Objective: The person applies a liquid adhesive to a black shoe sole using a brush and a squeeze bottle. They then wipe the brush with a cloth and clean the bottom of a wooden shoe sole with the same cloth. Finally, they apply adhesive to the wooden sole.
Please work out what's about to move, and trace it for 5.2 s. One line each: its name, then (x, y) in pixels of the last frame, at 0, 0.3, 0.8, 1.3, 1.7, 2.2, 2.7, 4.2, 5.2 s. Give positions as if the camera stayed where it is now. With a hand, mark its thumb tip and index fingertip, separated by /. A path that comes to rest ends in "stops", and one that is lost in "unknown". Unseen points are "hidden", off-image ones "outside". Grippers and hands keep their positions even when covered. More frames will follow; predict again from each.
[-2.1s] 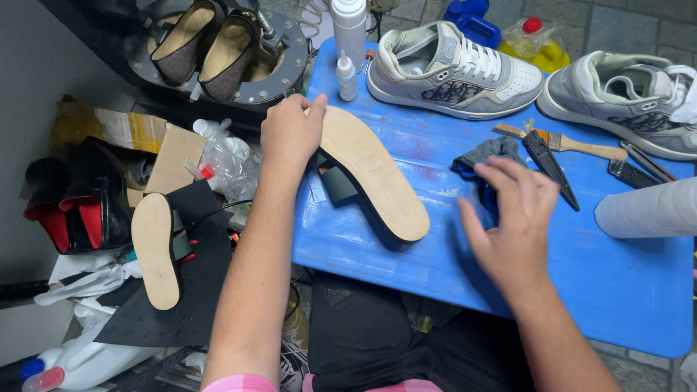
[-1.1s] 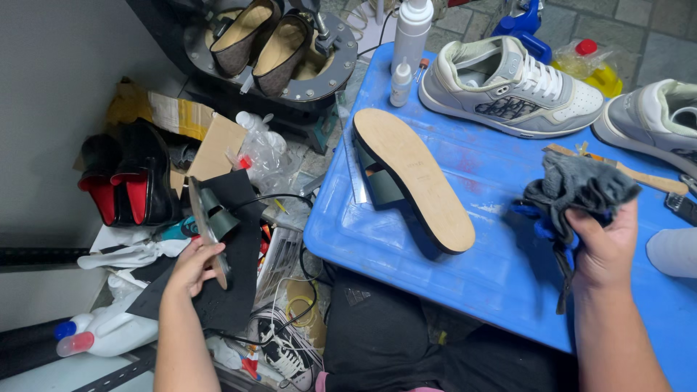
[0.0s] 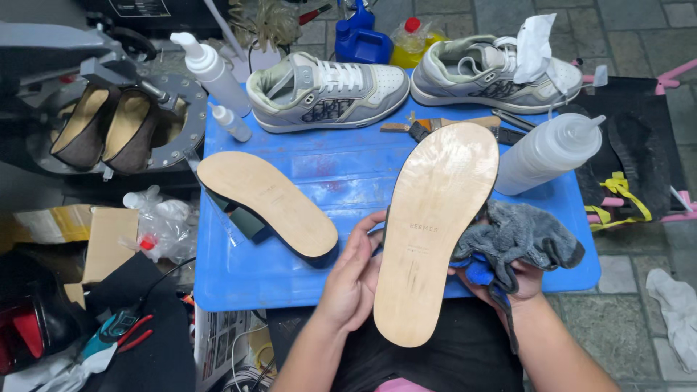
dark green slide sandal with tan sole: (430, 226) (427, 226) (414, 207) (441, 230) (423, 249) (404, 274) (414, 276) (409, 272) (373, 226)
gray and blue cloth: (514, 244) (501, 256) (475, 279) (396, 286) (415, 266) (483, 173) (427, 263) (448, 169) (448, 169)
left hand: (363, 235)/(385, 215) (362, 220)/(417, 211) (364, 202)/(414, 196) (383, 229)/(401, 201) (370, 255)/(378, 219) (362, 271)/(372, 236) (371, 272)/(379, 238) (471, 246)/(423, 155) (321, 279)/(357, 250)
right hand: (522, 257)/(483, 225) (500, 269)/(476, 225) (465, 298)/(510, 272) (408, 316)/(381, 295) (402, 294)/(398, 261) (461, 184)/(469, 160) (414, 282)/(416, 268) (448, 241)/(421, 223) (423, 196)/(389, 181)

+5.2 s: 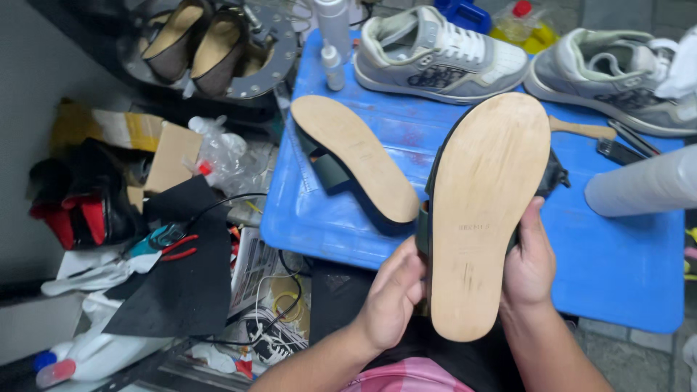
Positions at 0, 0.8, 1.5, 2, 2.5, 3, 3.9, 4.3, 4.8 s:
dark green slide sandal with tan sole: (479, 218) (297, 213) (300, 210) (272, 208) (272, 208) (272, 208) (302, 194) (369, 166) (356, 165)
dark green slide sandal with tan sole: (354, 159) (354, 159) (354, 159) (354, 159) (365, 158) (389, 163) (539, 170) (540, 178) (527, 191)
gray and blue cloth: (553, 174) (553, 174) (570, 182) (328, 255) (155, 254) (167, 250) (190, 247) stops
left hand: (414, 257)/(449, 237) (268, 240)/(297, 217) (276, 244)/(298, 254) (225, 332)/(238, 242) (159, 257)/(152, 249) (167, 247)/(134, 243) (330, 210)/(243, 121) (375, 188)/(366, 71) (471, 255)/(449, 249)
right hand: (539, 200)/(495, 175) (498, 208)/(521, 160) (566, 194)/(590, 161) (324, 261)/(319, 209) (373, 196)/(409, 119) (407, 221)/(434, 144) (491, 227)/(597, 198) (494, 230)/(600, 203) (495, 259)/(591, 215)

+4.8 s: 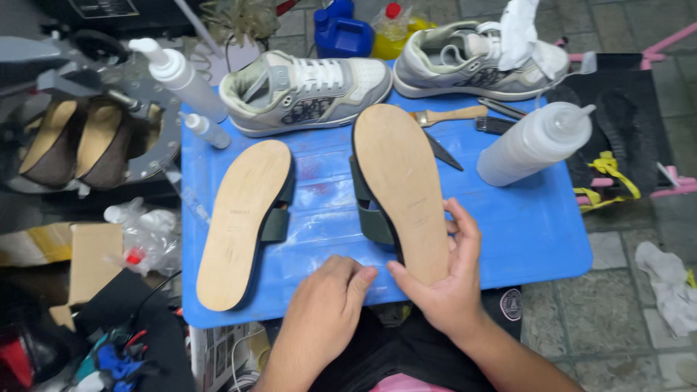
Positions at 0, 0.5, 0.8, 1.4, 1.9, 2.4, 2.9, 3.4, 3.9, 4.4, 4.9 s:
dark green slide sandal with tan sole: (403, 194) (350, 213) (353, 226) (359, 227) (366, 227) (368, 228) (369, 228) (367, 228) (367, 228) (363, 229) (360, 228)
large white squeeze bottle: (531, 146) (531, 146) (531, 146) (538, 153) (518, 122) (460, 116) (455, 112) (461, 110) (477, 124) (485, 152) (486, 190)
left hand: (370, 271)/(358, 267) (313, 239)/(369, 221) (316, 232)/(366, 224) (324, 231)/(371, 224) stops
right hand: (391, 267)/(453, 202) (369, 295)/(409, 214) (485, 220)/(479, 212) (560, 159)/(512, 133) (489, 135)/(501, 83) (416, 139)/(438, 76) (409, 133)/(431, 73) (414, 131)/(437, 75) (434, 143)/(459, 93) (446, 169)/(468, 117) (454, 209)/(470, 161)

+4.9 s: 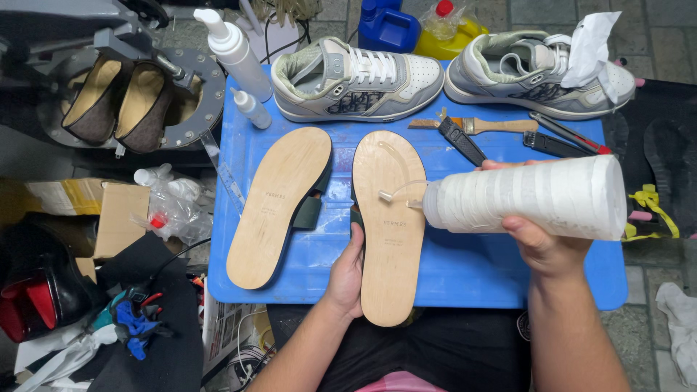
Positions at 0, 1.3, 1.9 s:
large white squeeze bottle: (523, 199) (506, 247) (598, 177)
right hand: (503, 221)/(527, 171) (541, 270)/(505, 223) (620, 190)/(535, 171)

